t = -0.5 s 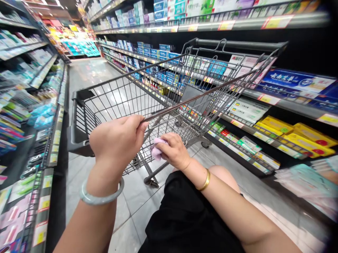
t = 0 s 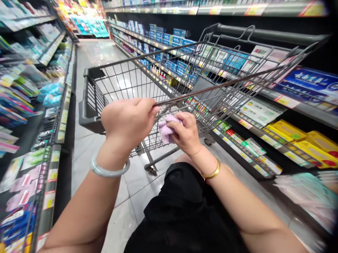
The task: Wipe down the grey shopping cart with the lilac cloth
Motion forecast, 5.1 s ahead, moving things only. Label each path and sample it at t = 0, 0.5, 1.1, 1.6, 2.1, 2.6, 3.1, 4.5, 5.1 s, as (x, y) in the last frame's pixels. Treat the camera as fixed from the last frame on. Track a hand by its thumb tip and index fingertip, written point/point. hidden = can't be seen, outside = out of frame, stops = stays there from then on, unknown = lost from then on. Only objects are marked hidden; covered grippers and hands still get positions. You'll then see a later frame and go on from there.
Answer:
grey shopping cart: (169, 93) (170, 92) (173, 96) (182, 87) (180, 92) (181, 90) (183, 90) (181, 93) (185, 94)
lilac cloth: (167, 129) (170, 122) (169, 124) (176, 108) (209, 104) (191, 120) (182, 127) (184, 138) (206, 119)
left hand: (157, 108)/(151, 108) (152, 108)/(147, 106) (137, 111)/(135, 109) (159, 106)/(161, 98) (181, 100)/(178, 101) (183, 104)/(180, 101) (183, 104)/(178, 102) (180, 103)/(177, 100) (179, 103)/(176, 100)
right hand: (171, 129)/(167, 128) (173, 120)/(169, 118) (172, 122)/(168, 121) (185, 107)/(181, 100) (212, 101)/(210, 91) (195, 120)/(192, 116) (182, 129)/(179, 125) (186, 138)/(184, 137) (209, 123)/(205, 118)

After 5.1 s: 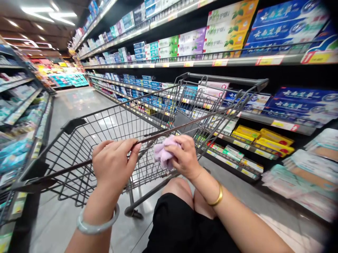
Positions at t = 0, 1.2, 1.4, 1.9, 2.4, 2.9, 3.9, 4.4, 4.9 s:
grey shopping cart: (143, 137) (144, 135) (144, 133) (149, 131) (152, 130) (149, 132) (144, 132) (143, 131) (146, 131)
lilac cloth: (165, 152) (202, 124) (182, 130) (178, 137) (162, 149) (157, 167) (183, 147) (197, 137) (219, 125)
left hand: (138, 146)/(137, 144) (168, 126)/(165, 128) (166, 125)/(163, 127) (159, 123)/(156, 125) (147, 128)/(145, 130) (166, 131)/(161, 120) (178, 133)/(170, 127) (171, 132)/(167, 129) (196, 132)/(188, 125)
right hand: (169, 154)/(164, 151) (208, 118)/(205, 114) (188, 126)/(184, 121) (181, 137)/(177, 133) (162, 154)/(160, 150) (157, 171)/(155, 168) (185, 147)/(183, 145) (201, 140)/(197, 137) (223, 128)/(221, 124)

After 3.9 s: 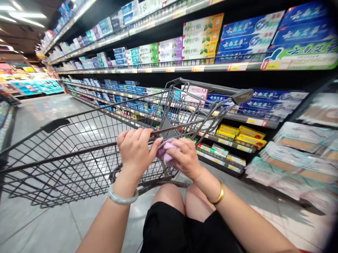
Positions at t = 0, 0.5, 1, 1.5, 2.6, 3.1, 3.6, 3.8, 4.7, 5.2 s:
grey shopping cart: (124, 141) (121, 140) (125, 139) (126, 139) (124, 134) (124, 139) (123, 136) (121, 137) (118, 139) (115, 137)
lilac cloth: (167, 151) (179, 140) (199, 127) (205, 124) (202, 128) (169, 160) (161, 166) (157, 166) (167, 149) (173, 147)
left hand: (161, 138)/(152, 132) (153, 137)/(149, 135) (178, 135)/(171, 128) (177, 136)/(169, 128) (156, 134)/(150, 129) (162, 146)/(157, 124) (163, 145)/(156, 125) (163, 144)/(156, 125) (158, 141)/(153, 127) (156, 140)/(150, 127)
right hand: (170, 151)/(167, 149) (184, 142)/(179, 141) (203, 129)/(200, 125) (210, 126)/(208, 122) (209, 129)/(205, 124) (173, 159)/(169, 157) (164, 166)/(160, 165) (159, 169)/(156, 167) (168, 155)/(166, 153) (180, 145)/(177, 143)

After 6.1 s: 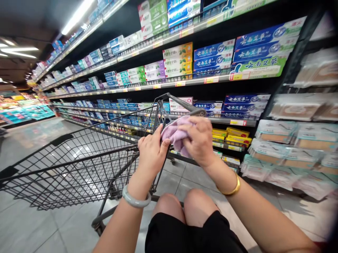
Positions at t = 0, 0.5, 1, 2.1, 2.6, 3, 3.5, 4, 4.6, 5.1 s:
grey shopping cart: (111, 156) (112, 154) (103, 152) (99, 158) (98, 158) (89, 157) (79, 152) (82, 150) (85, 146) (73, 153)
lilac cloth: (177, 134) (177, 130) (164, 139) (171, 137) (181, 129) (160, 147) (140, 158) (134, 134) (102, 155) (95, 153)
left hand: (169, 139)/(162, 126) (163, 141)/(160, 133) (158, 143)/(156, 135) (156, 153)/(160, 142) (144, 155)/(146, 150) (105, 166)/(120, 166) (98, 163)/(116, 165) unknown
right hand: (183, 132)/(178, 128) (183, 128)/(177, 123) (170, 135)/(164, 131) (178, 133)/(172, 128) (184, 117)/(174, 115) (152, 133)/(141, 130) (119, 157)/(117, 145) (120, 126)/(118, 125) (78, 139)/(77, 137) (61, 143)/(65, 144)

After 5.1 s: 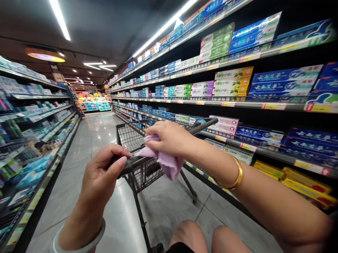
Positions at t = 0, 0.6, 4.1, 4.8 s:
grey shopping cart: (153, 153) (145, 161) hidden hidden
lilac cloth: (165, 158) (125, 180) (192, 157) (198, 154)
left hand: (127, 157)/(127, 155) (100, 171)/(101, 182) unknown
right hand: (147, 143)/(147, 144) (114, 161)/(120, 157) (199, 150)/(194, 142) (205, 148)/(202, 141)

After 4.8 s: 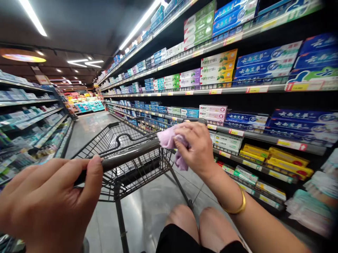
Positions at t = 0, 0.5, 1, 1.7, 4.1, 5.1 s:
grey shopping cart: hidden (126, 156) (118, 162) (137, 152) (123, 157) (113, 172)
lilac cloth: (173, 143) (172, 144) (176, 137) (172, 147) (119, 175) (133, 175)
right hand: (179, 136)/(177, 129) (173, 135)/(171, 128) (176, 130)/(175, 124) (173, 149)/(174, 143) (116, 174)/(112, 174) (128, 187)/(124, 189)

